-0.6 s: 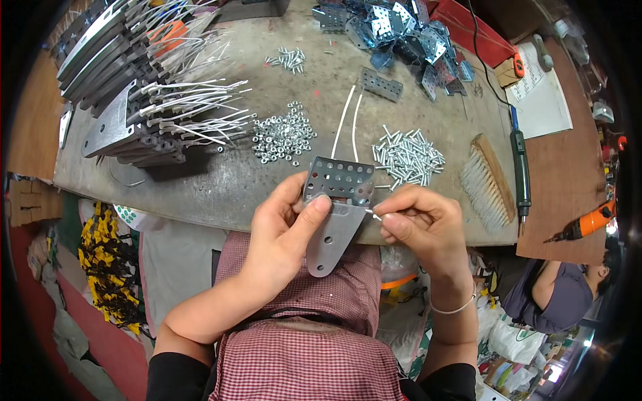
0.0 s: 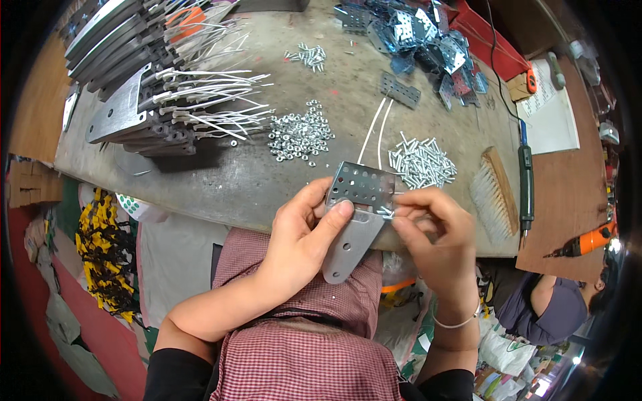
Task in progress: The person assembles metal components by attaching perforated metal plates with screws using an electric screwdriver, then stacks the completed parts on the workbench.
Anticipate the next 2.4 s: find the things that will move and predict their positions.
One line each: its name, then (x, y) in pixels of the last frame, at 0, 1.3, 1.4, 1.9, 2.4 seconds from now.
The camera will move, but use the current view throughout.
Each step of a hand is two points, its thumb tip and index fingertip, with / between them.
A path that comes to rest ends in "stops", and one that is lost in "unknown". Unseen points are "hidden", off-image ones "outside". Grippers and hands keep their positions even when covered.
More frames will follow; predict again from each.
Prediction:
gray tapered metal component with two white wires: (353, 237) (370, 212) (371, 210) (360, 215) (357, 213)
perforated metal plate: (362, 186) (385, 184) (384, 184) (384, 171) (372, 181)
perforated metal plate: (400, 90) (408, 96) (398, 77) (350, 173) (356, 174)
left hand: (350, 203)/(349, 183) (400, 105)/(395, 95) (382, 92)/(380, 79) (327, 160)/(329, 149) (363, 231)/(355, 189)
right hand: (400, 220)/(400, 202) (350, 237)/(396, 189) (349, 240)/(395, 190) (350, 231)/(391, 180) (336, 241)/(381, 185)

